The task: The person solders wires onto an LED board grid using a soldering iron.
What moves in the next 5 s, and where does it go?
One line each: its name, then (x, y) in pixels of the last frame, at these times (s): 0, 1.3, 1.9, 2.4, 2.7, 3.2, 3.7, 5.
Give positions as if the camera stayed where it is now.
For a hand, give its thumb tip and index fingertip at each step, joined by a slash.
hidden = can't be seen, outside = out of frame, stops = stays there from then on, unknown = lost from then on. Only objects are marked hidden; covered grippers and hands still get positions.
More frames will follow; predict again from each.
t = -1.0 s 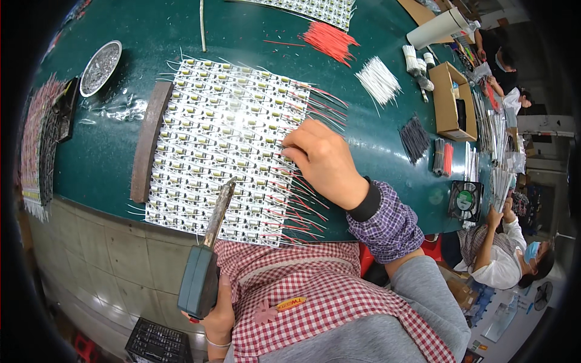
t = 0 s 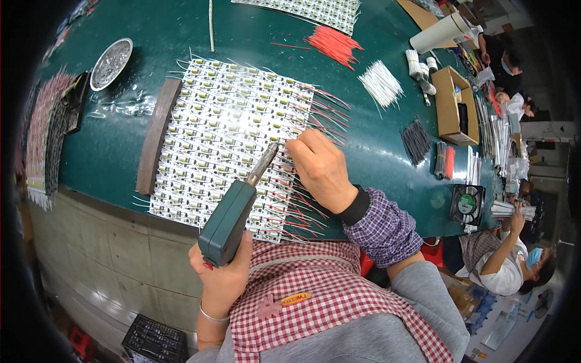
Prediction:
dark green soldering gun: (234, 209) (234, 207) (191, 248) (206, 276) (219, 284) (227, 283) (219, 289) (223, 292)
left hand: (245, 234)/(236, 231) (243, 233)/(231, 228) (221, 267)/(194, 239) (228, 292)/(205, 274) (236, 296)/(222, 288) (239, 295)/(232, 290) (236, 297)/(225, 293) (236, 302)/(228, 297)
right hand: (298, 156)/(292, 147) (296, 155)/(291, 148) (296, 153)/(293, 147) (283, 209)/(283, 209) (277, 224)/(275, 223) (276, 225)/(275, 224) (277, 226)/(276, 224) (270, 231)/(271, 233)

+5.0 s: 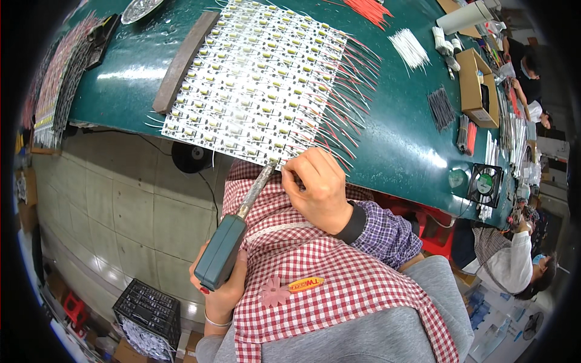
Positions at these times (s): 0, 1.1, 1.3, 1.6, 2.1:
dark green soldering gun: (227, 238) (157, 218) (106, 152) (121, 94) (135, 75)
left hand: (240, 253)/(231, 244) (187, 232)/(161, 205) (123, 165)/(125, 154) (121, 96)/(128, 104) (130, 86)/(111, 109)
right hand: (290, 169)/(292, 169) (290, 169)/(291, 168) (298, 177)/(298, 174) (329, 186)/(332, 183) outside

